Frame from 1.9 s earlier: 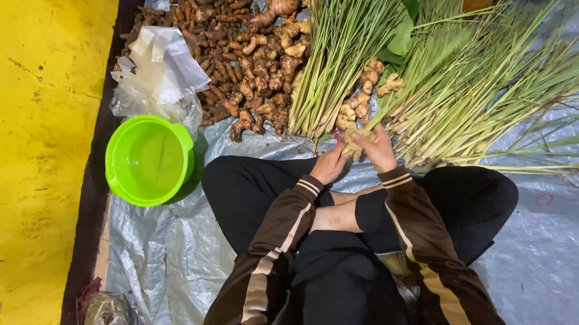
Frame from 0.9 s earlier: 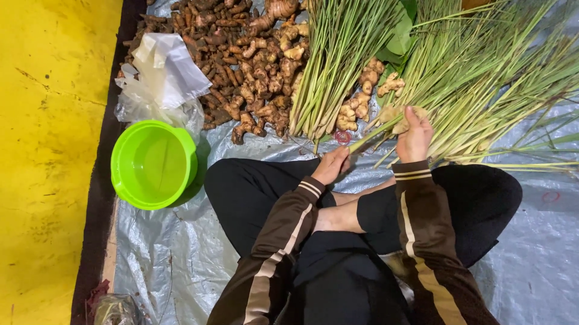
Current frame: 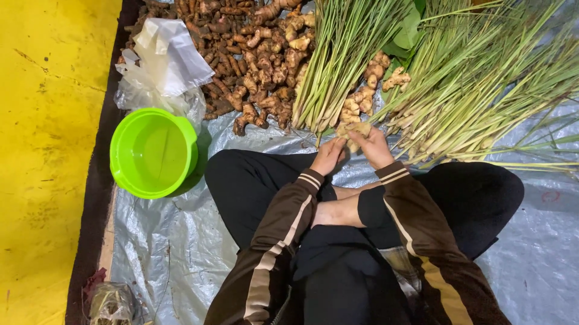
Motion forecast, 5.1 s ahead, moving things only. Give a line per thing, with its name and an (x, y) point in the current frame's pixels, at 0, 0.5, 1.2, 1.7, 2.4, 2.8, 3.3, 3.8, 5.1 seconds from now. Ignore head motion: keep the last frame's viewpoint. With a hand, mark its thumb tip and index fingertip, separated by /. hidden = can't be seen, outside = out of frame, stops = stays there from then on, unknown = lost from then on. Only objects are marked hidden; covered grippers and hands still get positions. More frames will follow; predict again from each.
tan wiping cloth: (356, 134) (365, 130) (348, 132) (344, 135) (396, 117) (378, 129) (352, 140) (356, 145) (384, 133)
lemongrass stalk: (412, 87) (413, 92) (372, 65) (371, 61) (436, 88) (435, 65) (439, 63) (363, 43) (345, 46)
left hand: (344, 138)/(341, 158) (345, 137)/(350, 153) (340, 135)/(340, 130) (338, 134)/(338, 134) (357, 158)/(362, 152) (354, 147)/(355, 148) (343, 141)/(339, 140) (359, 119)/(354, 111) (333, 116)/(325, 105)
right hand: (347, 131)/(350, 129) (367, 121)/(363, 124) (355, 127)/(351, 137) (351, 133)/(355, 118) (409, 106)/(426, 100) (379, 112)/(387, 113) (366, 135)/(366, 128) (345, 145)/(352, 132) (385, 123)/(389, 115)

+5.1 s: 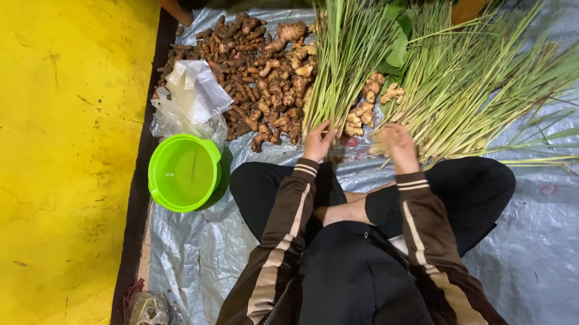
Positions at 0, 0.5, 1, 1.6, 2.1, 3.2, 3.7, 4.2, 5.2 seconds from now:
tan wiping cloth: (381, 141) (436, 117) (428, 127) (412, 127) (372, 134) (378, 123) (408, 99) (374, 118) (369, 151)
lemongrass stalk: hidden hidden (426, 74) (450, 79) (440, 85) (446, 79) (460, 78) (439, 69) (352, 65)
left hand: (337, 130)/(329, 120) (322, 114)/(318, 104) (388, 130)/(393, 115) (385, 131)/(388, 127) (375, 145)/(376, 141) (375, 139)/(373, 137) (367, 136)/(365, 156) (347, 126)/(351, 114) (341, 123)/(343, 124)
right hand: (380, 132)/(384, 125) (440, 121)/(448, 111) (445, 119)/(442, 120) (435, 115)/(417, 111) (379, 133)/(401, 122) (393, 117)/(391, 113) (427, 92)/(425, 95) (373, 108)/(380, 109) (377, 132)/(378, 137)

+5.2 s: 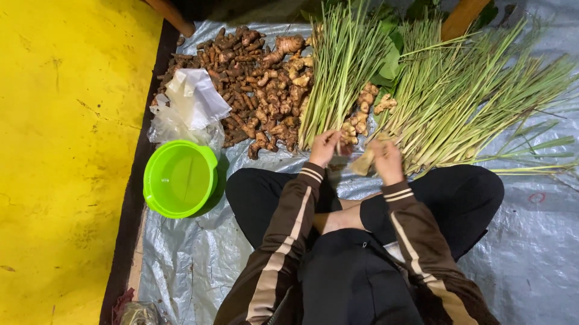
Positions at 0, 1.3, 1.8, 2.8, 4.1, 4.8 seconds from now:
tan wiping cloth: (366, 159) (437, 134) (425, 135) (366, 138) (390, 132) (380, 136)
lemongrass stalk: hidden (440, 99) (447, 100) (406, 80) (401, 79) (424, 83)
left hand: (339, 132)/(341, 133) (401, 143)/(395, 144) (390, 143)/(390, 150) (364, 156)/(360, 153) (357, 143)/(359, 139) (365, 149)/(367, 140)
right hand: (373, 141)/(374, 146) (453, 125)/(454, 117) (426, 131)/(439, 121) (380, 140)/(382, 132) (418, 123)/(412, 111) (374, 132)/(379, 129)

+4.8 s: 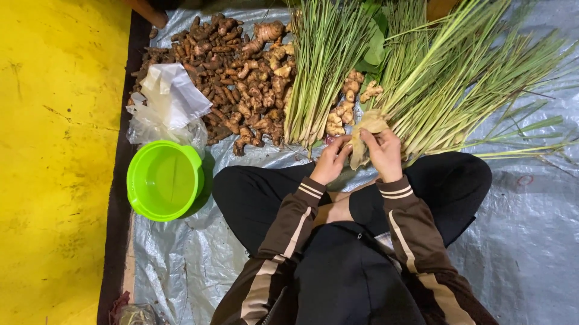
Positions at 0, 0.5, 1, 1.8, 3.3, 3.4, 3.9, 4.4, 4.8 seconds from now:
tan wiping cloth: (366, 133) (361, 136) (370, 126) (386, 112) (339, 152) (337, 152) (353, 146) (423, 115) (443, 109)
lemongrass stalk: (410, 75) (401, 74) (413, 85) (420, 83) (284, 91) (288, 90) (319, 73) (316, 66) hidden
left hand: (351, 147)/(354, 137) (348, 149)/(351, 142) (346, 154)/(347, 144) (341, 152)/(345, 149) (330, 137)/(327, 129) (329, 136)/(328, 128) (314, 132)/(310, 125) (305, 119)/(299, 115) (319, 113)/(314, 108)
right hand: (360, 129)/(365, 125) (354, 139)/(357, 140) (380, 112)/(377, 113) (388, 107)/(391, 102) (346, 147)/(343, 146) (343, 147)/(339, 149) (358, 139)/(360, 146) (431, 108)/(431, 102) (450, 105)/(456, 98)

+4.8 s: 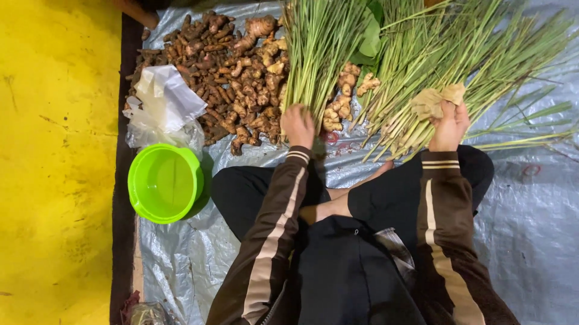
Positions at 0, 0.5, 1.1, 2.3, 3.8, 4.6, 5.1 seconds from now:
tan wiping cloth: (436, 101) (440, 107) (389, 121) (351, 136) (357, 125) (395, 111) (351, 143)
lemongrass stalk: hidden (441, 105) (385, 73) (396, 57) (409, 77) (397, 78) (402, 83)
left hand: (309, 110)/(305, 106) (394, 158)/(393, 154) (355, 132)/(359, 125) (350, 141)/(350, 136) (340, 141)/(335, 136) (326, 137)/(324, 133) (350, 143)/(344, 137)
right hand: (443, 97)/(449, 89) (468, 95)/(453, 91) (395, 114)/(391, 111) (355, 137)/(355, 136) (368, 121)/(372, 121) (408, 100)/(403, 94) (346, 138)/(354, 139)

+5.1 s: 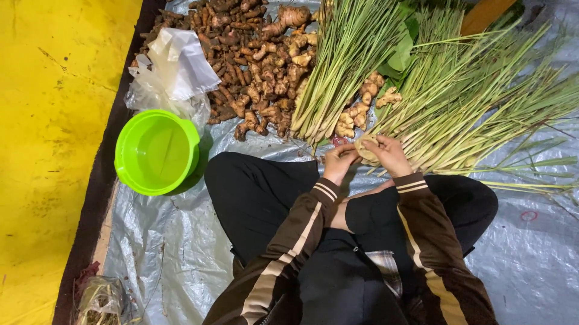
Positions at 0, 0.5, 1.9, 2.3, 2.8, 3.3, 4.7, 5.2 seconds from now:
tan wiping cloth: (366, 149) (376, 138) (440, 130) (420, 137) (379, 142) (376, 142) (359, 135) (368, 147)
lemongrass stalk: (430, 101) (424, 82) hidden hidden hidden hidden hidden hidden
lemongrass stalk: hidden hidden hidden (450, 114) (405, 84) (420, 102) (417, 96) (402, 87)
left hand: (362, 150)/(357, 144) (358, 153)/(359, 147) (415, 165)/(409, 151) (402, 159)/(401, 159) (354, 138)/(358, 139) (365, 148)/(366, 147) (360, 142)/(362, 140) (357, 143)/(358, 141)
right hand: (363, 143)/(370, 146) (383, 130)/(384, 127) (445, 132)/(451, 129) (439, 135)/(438, 129) (389, 134)/(386, 126) (371, 137)/(372, 132) (365, 140)/(367, 136) (372, 145)/(370, 134)

